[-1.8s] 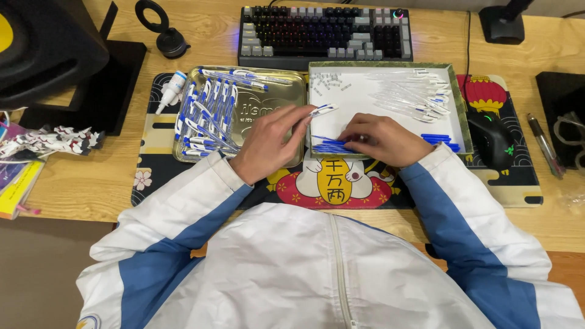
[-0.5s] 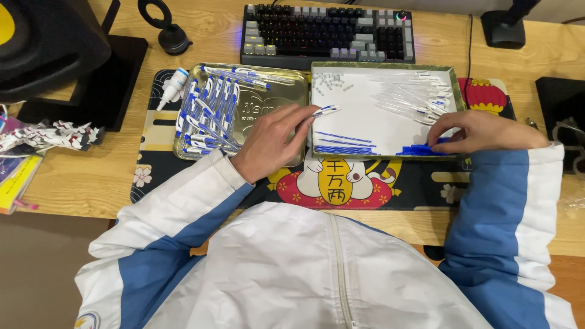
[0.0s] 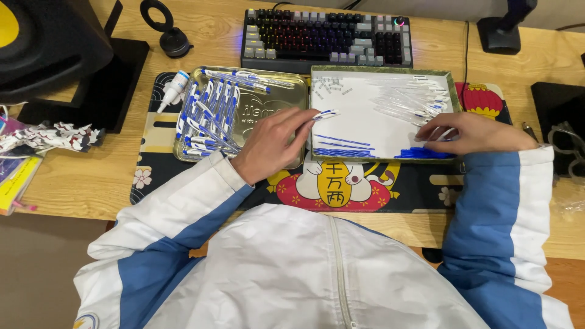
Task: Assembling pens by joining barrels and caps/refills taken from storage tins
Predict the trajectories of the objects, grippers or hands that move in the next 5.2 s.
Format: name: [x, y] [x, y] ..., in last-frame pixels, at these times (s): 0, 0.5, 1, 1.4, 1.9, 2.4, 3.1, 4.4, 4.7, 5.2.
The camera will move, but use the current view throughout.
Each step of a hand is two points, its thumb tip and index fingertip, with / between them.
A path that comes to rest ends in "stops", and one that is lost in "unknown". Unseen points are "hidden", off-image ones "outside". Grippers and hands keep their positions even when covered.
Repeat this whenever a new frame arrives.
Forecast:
clear pen barrel with white clip: [319, 116] [320, 116] [319, 119] [320, 121] [320, 122] [323, 128] [325, 131] [319, 103] stops
thin blue ink refill: hidden hidden hidden hidden hidden hidden hidden [368, 97] [375, 86] [406, 53]
left hand: [310, 127]/[317, 112] [311, 125]/[320, 116] [310, 125]/[319, 118] [312, 129]/[319, 121] [310, 128]/[319, 122] [308, 133]/[324, 125] [315, 133]/[327, 134] [304, 112]/[317, 102] [305, 113]/[314, 93] [305, 111]/[314, 96]
right hand: [429, 150]/[418, 139] [347, 145]/[334, 130] [345, 150]/[334, 145] [348, 146]/[332, 154] [349, 143]/[330, 154] [348, 133]/[346, 119] [344, 138]/[339, 129] [397, 99]/[394, 96] [405, 91]/[402, 93] [425, 75]/[422, 77]

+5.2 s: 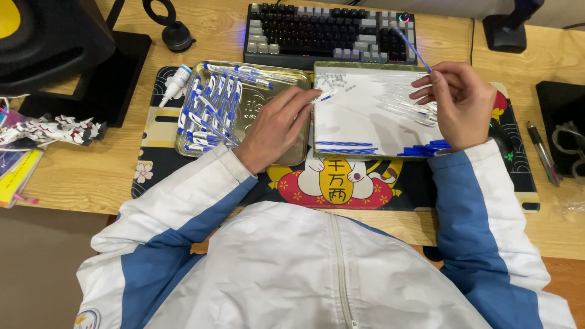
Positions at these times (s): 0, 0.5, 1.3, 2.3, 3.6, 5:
clear pen barrel with white clip: [323, 97] [323, 98] [317, 114] [328, 88] [344, 105] [425, 96]
thin blue ink refill: [413, 50] [371, 86] [354, 116] [339, 149] hidden hidden
left hand: [310, 107]/[319, 92] [313, 107]/[325, 94] [310, 119]/[316, 112] [319, 92]/[323, 91] [338, 113]/[350, 71] [311, 164]/[325, 138]
right hand: [433, 72]/[429, 74] [399, 97]/[399, 94] [386, 115]/[382, 111] [349, 152]/[338, 147] [368, 113]/[374, 96] [432, 97]/[431, 89]

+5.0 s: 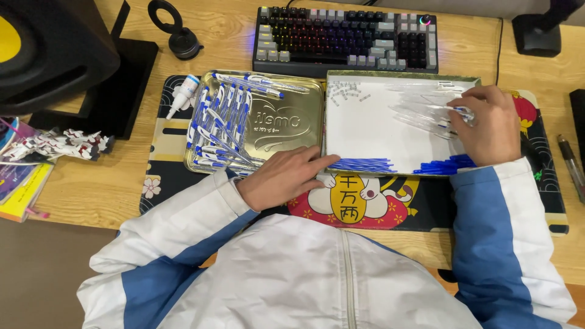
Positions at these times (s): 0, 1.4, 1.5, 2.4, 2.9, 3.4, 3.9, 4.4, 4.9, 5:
clear pen barrel with white clip: hidden hidden hidden hidden [276, 140] [276, 152] [284, 144] [291, 131] [306, 126] [322, 139]
blue pen cap: hidden hidden hidden hidden [286, 141] [297, 151] [303, 151] [307, 131] [326, 119] [341, 134]
blue and white pen: hidden hidden hidden [270, 113] [274, 110] [277, 114] [292, 130] [279, 138] stops
bunch of blue and white pens: [233, 114] [233, 114] [233, 114] [258, 111] [258, 111] [252, 111] [246, 118] stops
left hand: [322, 184]/[337, 157] [322, 156]/[324, 140] [298, 132]/[294, 120] [250, 129]/[262, 111] [277, 128]/[271, 118] [276, 161]/[271, 151] [279, 149]/[279, 143] [281, 134]/[283, 129] [298, 131]/[309, 126] [309, 147]/[326, 138]
right hand: [453, 110]/[453, 102] [451, 106]/[451, 102] [452, 108]/[449, 104] [451, 108]/[446, 103] [438, 109]/[432, 105] [433, 109]/[424, 107] [384, 135]/[376, 133] [376, 143]/[370, 140] [369, 151]/[360, 149] [360, 161]/[350, 159]

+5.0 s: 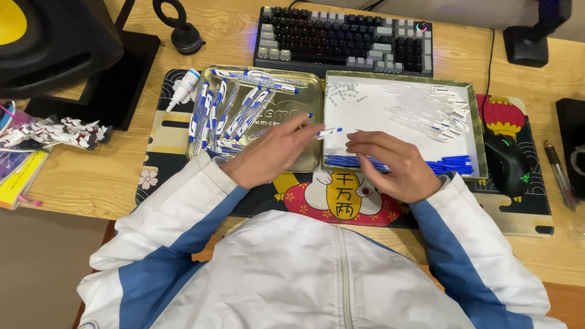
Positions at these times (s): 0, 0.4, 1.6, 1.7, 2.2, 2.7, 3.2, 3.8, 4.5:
clear pen barrel with white clip: [321, 134] [326, 142] [331, 132] [332, 131] [334, 132] [335, 131] [335, 134] [343, 147] [345, 153]
blue pen cap: [339, 130] [343, 138] [342, 126] [343, 127] [347, 127] [347, 126] [345, 131] [358, 153] [369, 159]
left hand: [307, 141]/[324, 134] [318, 148]/[334, 134] [314, 153]/[337, 120] [314, 152]/[337, 121] [318, 150]/[339, 121] [321, 149]/[336, 127] [319, 154]/[332, 135] [322, 153]/[349, 139] [315, 162]/[346, 145]
right hand: [357, 156]/[348, 153] [337, 176]/[328, 173] [321, 177]/[325, 176] [320, 178]/[323, 177] [320, 176]/[322, 175] [321, 176]/[326, 173] [330, 169]/[330, 176] [365, 144]/[358, 153] [385, 154]/[377, 153]

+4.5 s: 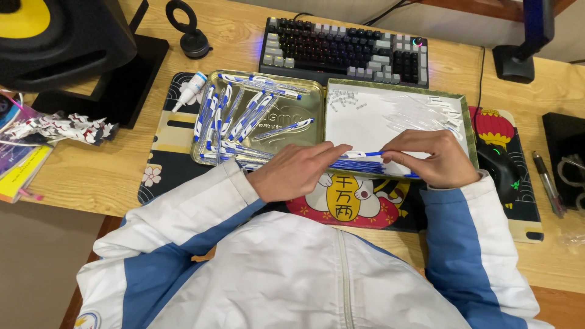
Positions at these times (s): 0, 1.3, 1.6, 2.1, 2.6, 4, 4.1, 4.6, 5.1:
clear pen barrel with white clip: [347, 154] [344, 157] [344, 158] [348, 158] [342, 154] [335, 148] [335, 148] [339, 152] [331, 145]
blue pen cap: [376, 154] [448, 156] stops
left hand: [318, 163]/[348, 147] [327, 164]/[345, 150] [328, 165]/[346, 152] [323, 161]/[349, 153] [326, 154]/[342, 155] [325, 150]/[333, 143] [324, 150]/[334, 143] [326, 152]/[335, 147] [321, 147]/[329, 142]
right hand: [386, 157]/[378, 155] [464, 164]/[457, 155] [456, 157]/[453, 150] [360, 165]/[353, 142] [356, 159]/[348, 150] [378, 151]/[367, 142] [378, 150]/[367, 142] [368, 156]/[357, 148] [389, 147]/[379, 140]

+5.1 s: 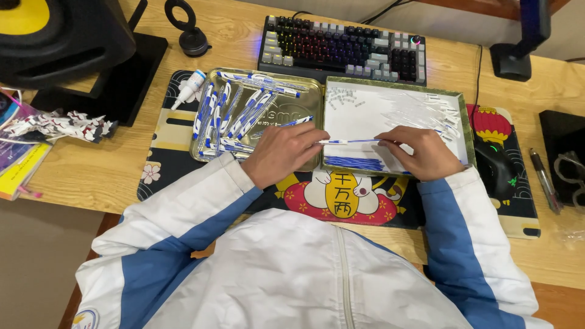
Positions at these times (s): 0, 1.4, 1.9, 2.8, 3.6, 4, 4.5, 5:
clear pen barrel with white clip: [329, 142] [333, 150] [341, 143] [338, 135] [337, 134] [336, 135] [380, 112] [432, 112]
thin blue ink refill: [358, 141] [355, 157] hidden hidden hidden hidden hidden hidden
left hand: [319, 144]/[327, 139] [331, 153]/[334, 144] [332, 141]/[336, 140] [325, 136]/[331, 131] [324, 137]/[328, 133] [324, 136]/[328, 132] [319, 131]/[324, 118] [312, 132]/[315, 126]
right hand: [387, 144]/[377, 137] [350, 156]/[342, 143] [354, 151]/[346, 142] [348, 109]/[352, 108] [345, 108]/[341, 104] [338, 116]/[328, 124] [391, 116]/[383, 107] [436, 117]/[433, 109]

